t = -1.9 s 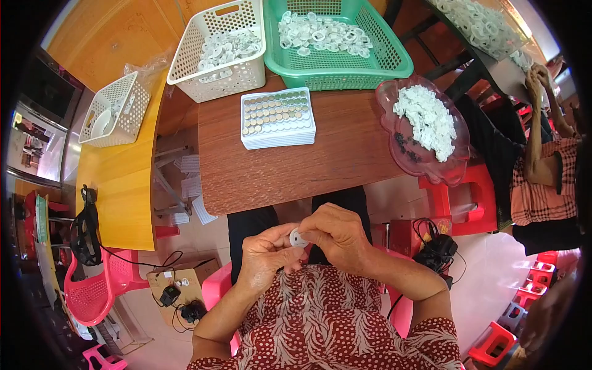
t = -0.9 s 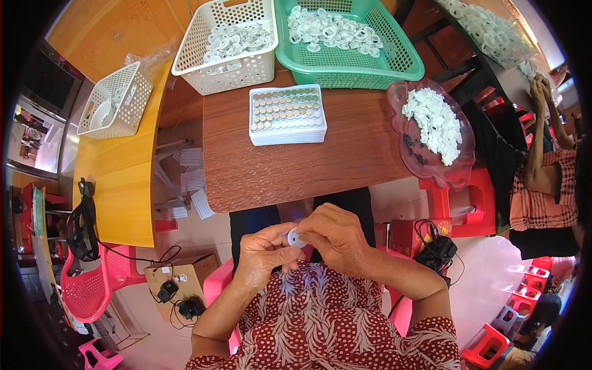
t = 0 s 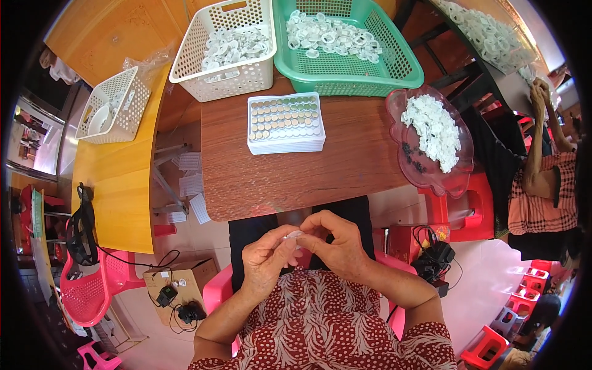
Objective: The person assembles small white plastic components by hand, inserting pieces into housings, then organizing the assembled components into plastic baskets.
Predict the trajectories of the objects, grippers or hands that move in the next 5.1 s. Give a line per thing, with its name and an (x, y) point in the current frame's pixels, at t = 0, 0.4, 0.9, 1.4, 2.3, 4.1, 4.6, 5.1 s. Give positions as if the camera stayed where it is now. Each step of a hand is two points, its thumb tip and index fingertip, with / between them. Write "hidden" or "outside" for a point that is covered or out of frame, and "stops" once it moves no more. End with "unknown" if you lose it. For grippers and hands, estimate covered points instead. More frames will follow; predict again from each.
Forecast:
translucent flashing LED ring: (294, 237) (296, 234) (291, 219) (307, 166) stops
left hand: (291, 239)/(296, 229) (290, 236)/(296, 227) (288, 224)/(292, 209) (305, 172)/(304, 162) (271, 189)/(258, 160) (66, 261)/(43, 188) (83, 285)/(60, 236) (97, 269)/(79, 229)
right hand: (300, 239)/(305, 228) (300, 237)/(304, 229) (302, 223)/(302, 213) (318, 169)/(316, 161) (375, 181)/(376, 169) unknown

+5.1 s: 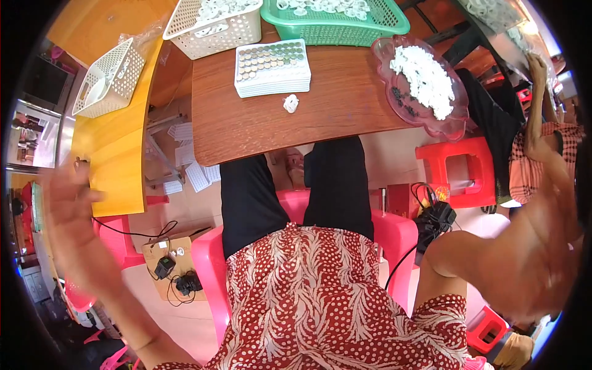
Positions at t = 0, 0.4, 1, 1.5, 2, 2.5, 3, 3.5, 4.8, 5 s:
pink plastic armchair: (303, 248) (303, 248) (303, 248) (303, 248) (303, 248) (303, 248) (303, 248) (303, 248) (305, 266) (302, 238)
left hand: (73, 212)/(61, 171) (214, 247)/(202, 236) (211, 257)/(202, 249) (213, 243)/(205, 240) (215, 242)/(207, 238) (213, 240)/(205, 237) (208, 243)/(202, 241) (209, 247)/(200, 243) (218, 269)/(217, 265) (212, 247)/(213, 242)

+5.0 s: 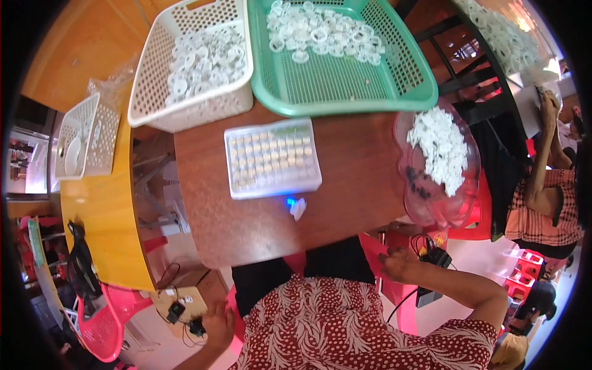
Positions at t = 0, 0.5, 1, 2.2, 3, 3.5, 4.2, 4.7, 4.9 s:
translucent flashing LED ring: (298, 208) (298, 208) (299, 211) (312, 282) stops
pink plastic armchair: (310, 302) (319, 318) stops
left hand: (226, 310)/(227, 304) (299, 237)/(283, 211) (299, 215)/(294, 203) (299, 278)/(311, 253) (298, 275)/(310, 254) (299, 270)/(310, 254) stops
right hand: (384, 276)/(385, 263) (335, 227)/(336, 214) (317, 218)/(317, 204) (321, 273)/(318, 268) (323, 270)/(324, 264) (319, 270)/(317, 266) stops

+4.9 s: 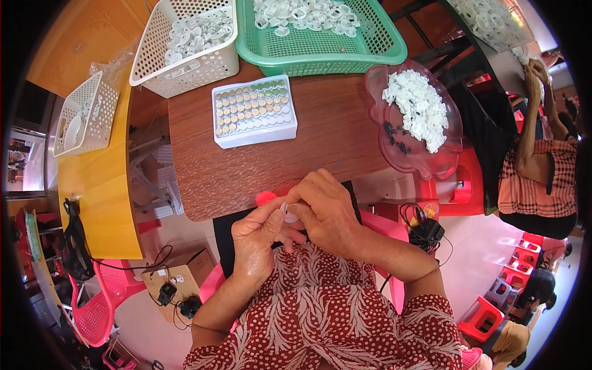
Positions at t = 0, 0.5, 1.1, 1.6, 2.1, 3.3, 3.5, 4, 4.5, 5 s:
translucent flashing LED ring: (290, 214) (289, 215) (288, 211) (285, 211) (279, 201) (191, 46) stops
left hand: (278, 210)/(289, 198) (279, 211)/(290, 199) (281, 214)/(289, 198) (277, 209)/(284, 195) (285, 203)/(288, 188) (211, 111)/(208, 98) (268, 191)/(269, 183) (285, 198)/(289, 191) (300, 180)/(303, 173) (306, 181)/(308, 174)
right hand: (295, 206)/(296, 202) (295, 213)/(295, 203) (290, 211)/(297, 201) (292, 206)/(297, 201) (296, 204)/(298, 197) (327, 191)/(328, 184) (365, 169)/(366, 159) (408, 137)/(406, 128) (328, 40)/(330, 39) (286, 35)/(283, 33)

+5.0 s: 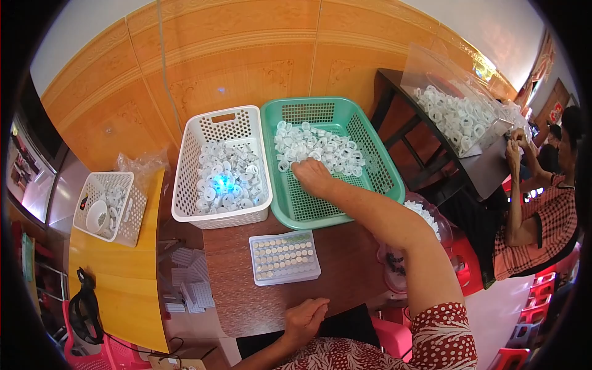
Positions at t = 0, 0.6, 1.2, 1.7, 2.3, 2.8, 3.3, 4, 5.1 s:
translucent flashing LED ring: (223, 182) (223, 182) (225, 183) (262, 211) (286, 278) (285, 291) stops
left hand: (325, 306)/(327, 301) (323, 307)/(325, 301) (217, 174)/(216, 173) (260, 218)/(257, 209) (278, 276)/(289, 274) (279, 295)/(290, 283) (281, 301)/(289, 285) (285, 304)/(290, 286) (291, 299)/(289, 288)
right hand: (302, 175)/(300, 172) (310, 179)/(306, 179) (321, 187)/(321, 180) (299, 226)/(296, 211) (297, 284)/(294, 273) (298, 297)/(295, 286) (302, 300)/(299, 287) (300, 303)/(296, 289) (299, 299)/(297, 293)

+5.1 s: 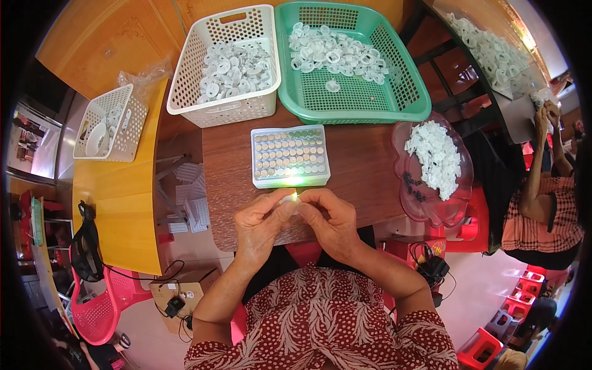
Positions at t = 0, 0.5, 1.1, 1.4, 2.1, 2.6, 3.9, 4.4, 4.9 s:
translucent flashing LED ring: (290, 201) (290, 214) (265, 195) hidden hidden hidden hidden hidden hidden
clear plastic ring housing: (333, 86) (333, 86) (333, 86) (333, 86) (329, 88) (314, 177) (286, 254) (282, 244) (268, 235)
small white plastic insert: hidden hidden hidden hidden hidden (328, 179) (291, 259) (285, 246) (268, 236)
left hand: (293, 206)/(291, 192) (288, 214)/(287, 200) (262, 192)/(263, 175) (205, 81)/(196, 54) (306, 223)/(310, 208) (304, 194)/(306, 181) (286, 258)/(285, 238) (284, 250)/(278, 227) (268, 239)/(268, 219)
right hand: (302, 207)/(301, 200) (301, 212)/(300, 206) (314, 218)/(313, 209) (360, 190)/(360, 177) (337, 87)/(334, 85) (335, 189)/(324, 169) (297, 260)/(294, 256) (290, 252)/(291, 250) (299, 180)/(296, 175)

